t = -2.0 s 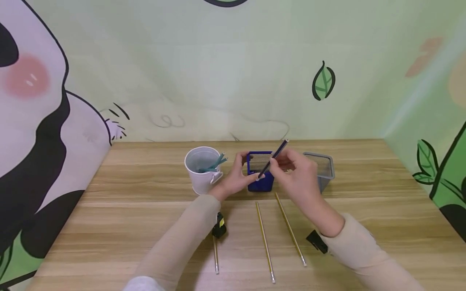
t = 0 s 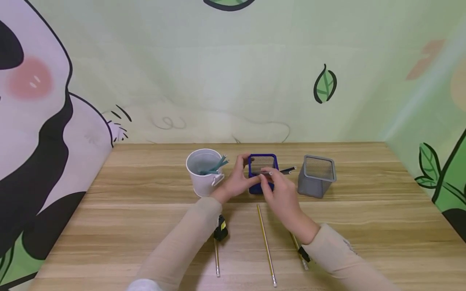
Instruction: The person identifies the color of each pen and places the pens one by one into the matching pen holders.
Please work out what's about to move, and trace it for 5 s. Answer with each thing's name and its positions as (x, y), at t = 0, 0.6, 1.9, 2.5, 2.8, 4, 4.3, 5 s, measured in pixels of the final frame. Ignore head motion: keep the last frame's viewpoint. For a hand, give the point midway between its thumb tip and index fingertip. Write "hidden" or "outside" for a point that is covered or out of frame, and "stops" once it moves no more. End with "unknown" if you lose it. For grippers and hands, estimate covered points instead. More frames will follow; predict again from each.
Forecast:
left hand: (252, 164) (252, 163) (252, 163) (252, 163) (252, 161) (245, 169) (246, 171) (244, 180)
right hand: (257, 171) (257, 172) (259, 173) (260, 175) (263, 177) (275, 179) (278, 179) (289, 176)

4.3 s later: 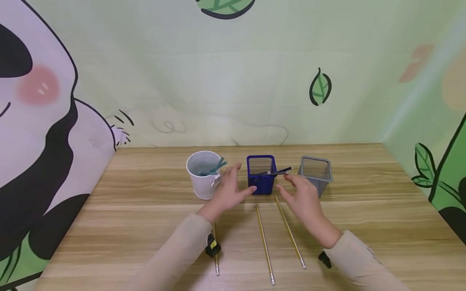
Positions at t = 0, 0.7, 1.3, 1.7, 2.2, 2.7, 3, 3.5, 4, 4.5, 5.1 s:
left hand: (245, 172) (243, 180) (235, 187) (230, 189) (217, 201) (213, 210) (214, 217) (215, 219) (214, 220) (213, 222) (215, 225)
right hand: (275, 179) (286, 177) (295, 174) (299, 172) (300, 170) (302, 169) (305, 169) (308, 167) stops

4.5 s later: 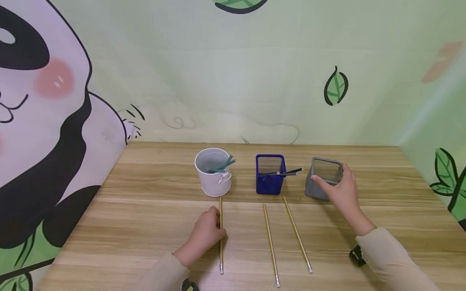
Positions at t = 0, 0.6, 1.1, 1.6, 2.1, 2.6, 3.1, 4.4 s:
yellow pencil: (221, 235) (219, 234) (219, 233) (221, 226) (224, 222) (226, 216) (230, 210) (255, 203)
left hand: (220, 220) (221, 222) (222, 222) (223, 215) (225, 212) (226, 208) (230, 204) (254, 202)

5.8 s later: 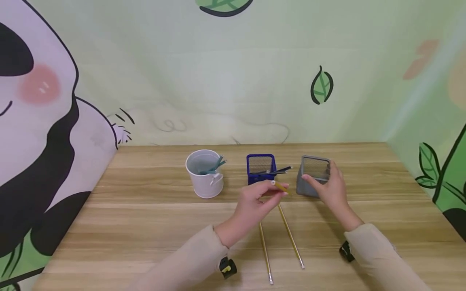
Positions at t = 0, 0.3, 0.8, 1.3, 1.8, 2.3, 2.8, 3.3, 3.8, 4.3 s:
yellow pencil: (280, 188) (289, 183) (296, 174) (310, 174) (318, 176) (323, 175) (324, 175) (321, 172) stops
left hand: (278, 188) (283, 185) (291, 173) (303, 173) (311, 174) (315, 174) (316, 174) (312, 171) stops

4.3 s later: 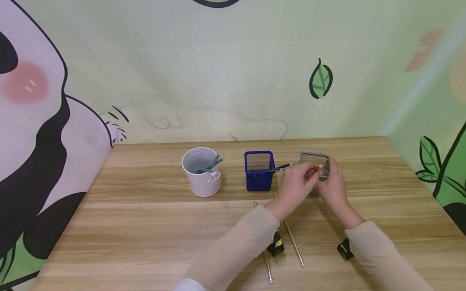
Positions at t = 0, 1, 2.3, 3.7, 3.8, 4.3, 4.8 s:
yellow pencil: (267, 261) (267, 261) (267, 261) (267, 261) (267, 248) (263, 248) (260, 250)
left hand: (309, 168) (308, 174) (278, 190) (255, 208) (255, 210) (252, 212) (252, 214)

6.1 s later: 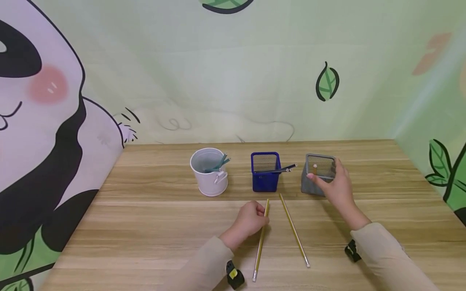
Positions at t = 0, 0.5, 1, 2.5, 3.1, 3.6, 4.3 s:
yellow pencil: (261, 239) (263, 236) (266, 230) (269, 217) (271, 203) (271, 196) (269, 186)
left hand: (261, 212) (262, 208) (263, 200) (267, 194) (267, 190) (267, 189) (268, 183)

